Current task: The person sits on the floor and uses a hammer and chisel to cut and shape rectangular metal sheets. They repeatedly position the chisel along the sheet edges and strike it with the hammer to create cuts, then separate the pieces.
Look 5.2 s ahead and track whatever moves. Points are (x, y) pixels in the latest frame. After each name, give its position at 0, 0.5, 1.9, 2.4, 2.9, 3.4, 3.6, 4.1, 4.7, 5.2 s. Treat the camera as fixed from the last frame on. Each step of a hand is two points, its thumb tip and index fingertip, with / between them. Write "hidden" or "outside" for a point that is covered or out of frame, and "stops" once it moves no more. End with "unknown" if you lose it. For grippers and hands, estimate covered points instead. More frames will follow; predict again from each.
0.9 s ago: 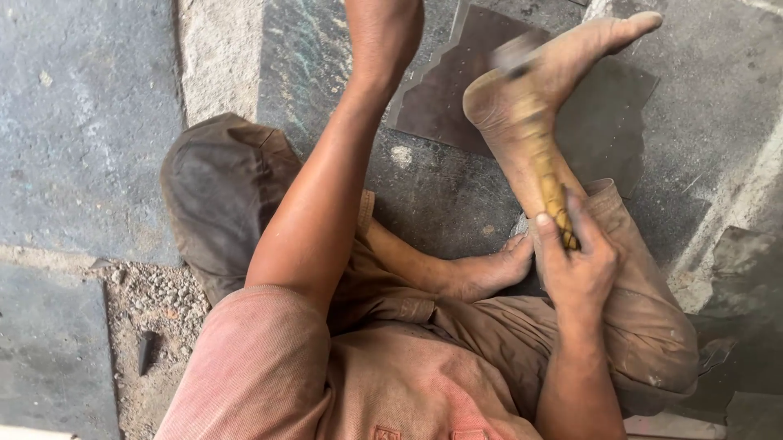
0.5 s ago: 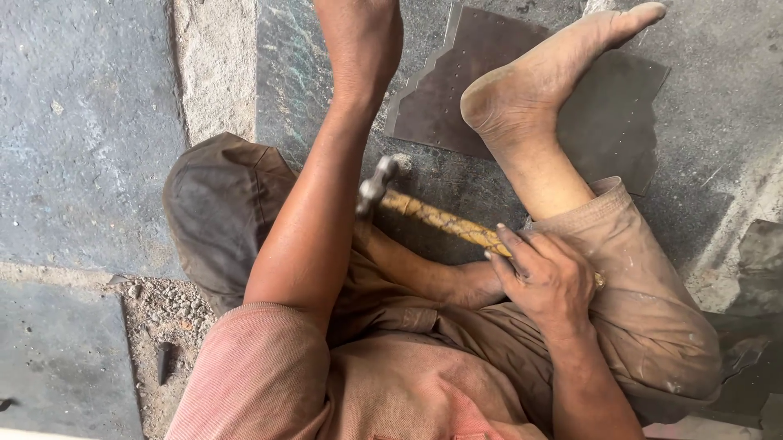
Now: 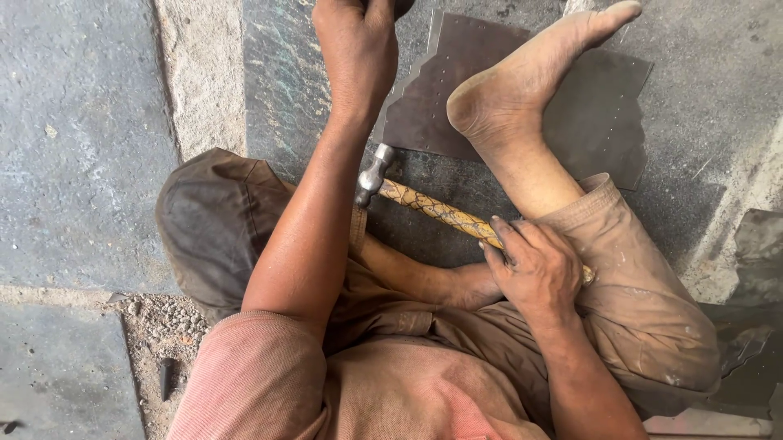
ball-peen hammer with yellow patterned handle: (450, 216) (463, 169) (522, 89) (454, 250) (434, 297) (439, 321) (447, 300) stops
small dark chisel: (401, 6) outside hidden outside (299, 91) (355, 70) (361, 45) (355, 63) (380, 89) (351, 22)
dark brown jagged metal piece: (443, 86) (443, 86) (443, 86) (443, 86) (443, 86) (443, 86) (443, 86) (586, 63) (718, 80) (718, 80)
grey rectangular metal sheet with jagged ends: (581, 116) (581, 116) (581, 116) (581, 116) (581, 116) (581, 116) (581, 116) (581, 116) (520, 103) (490, 120)
left hand: outside/(389, 5) outside (453, 17)/outside outside (285, 25)/(295, 56) (378, 66)/(368, 73) (385, 47)/(374, 52) (378, 59)/(364, 58) (396, 126)/(374, 94) (342, 27)/outside
right hand: (489, 248)/(498, 218) (498, 229)/(513, 208) (536, 173)/(564, 148) (461, 314)/(463, 271) (449, 390)/(452, 344) (442, 349)/(469, 303) (435, 266)/(454, 215) (511, 131)/(557, 95) (565, 141)/(617, 123) (583, 106)/(571, 131)

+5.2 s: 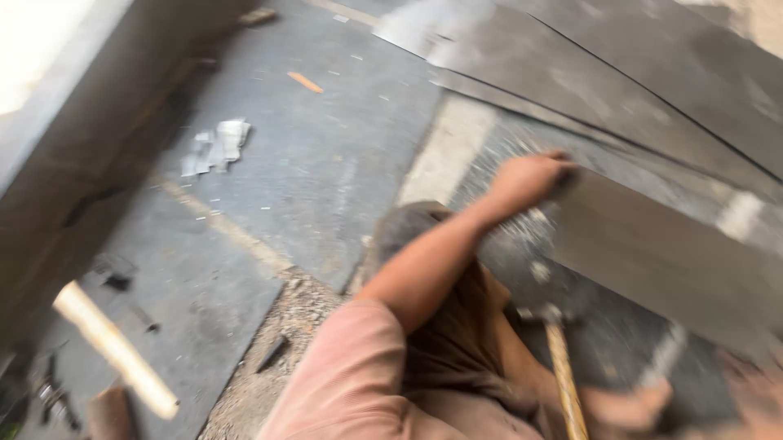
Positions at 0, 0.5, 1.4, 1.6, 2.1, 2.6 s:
ball-peen hammer with yellow patterned handle: (564, 376) (564, 376) (670, 288) (632, 267) (638, 270) (636, 278)
small dark chisel: (568, 175) (533, 192) (546, 212) (547, 213) hidden hidden
grey rectangular metal sheet with jagged ends: (673, 263) (638, 266) (675, 267) stops
left hand: (561, 175)/(582, 164) (526, 193)/(522, 192) (560, 228)/(532, 210) (556, 230)/(531, 212) (555, 231)/(533, 216) (558, 229)/(534, 209)
right hand: (745, 310)/(725, 332) (621, 387)/(641, 402) (636, 302)/(669, 293) (618, 293)/(657, 263) (627, 305)/(654, 273) (630, 317)/(653, 277)

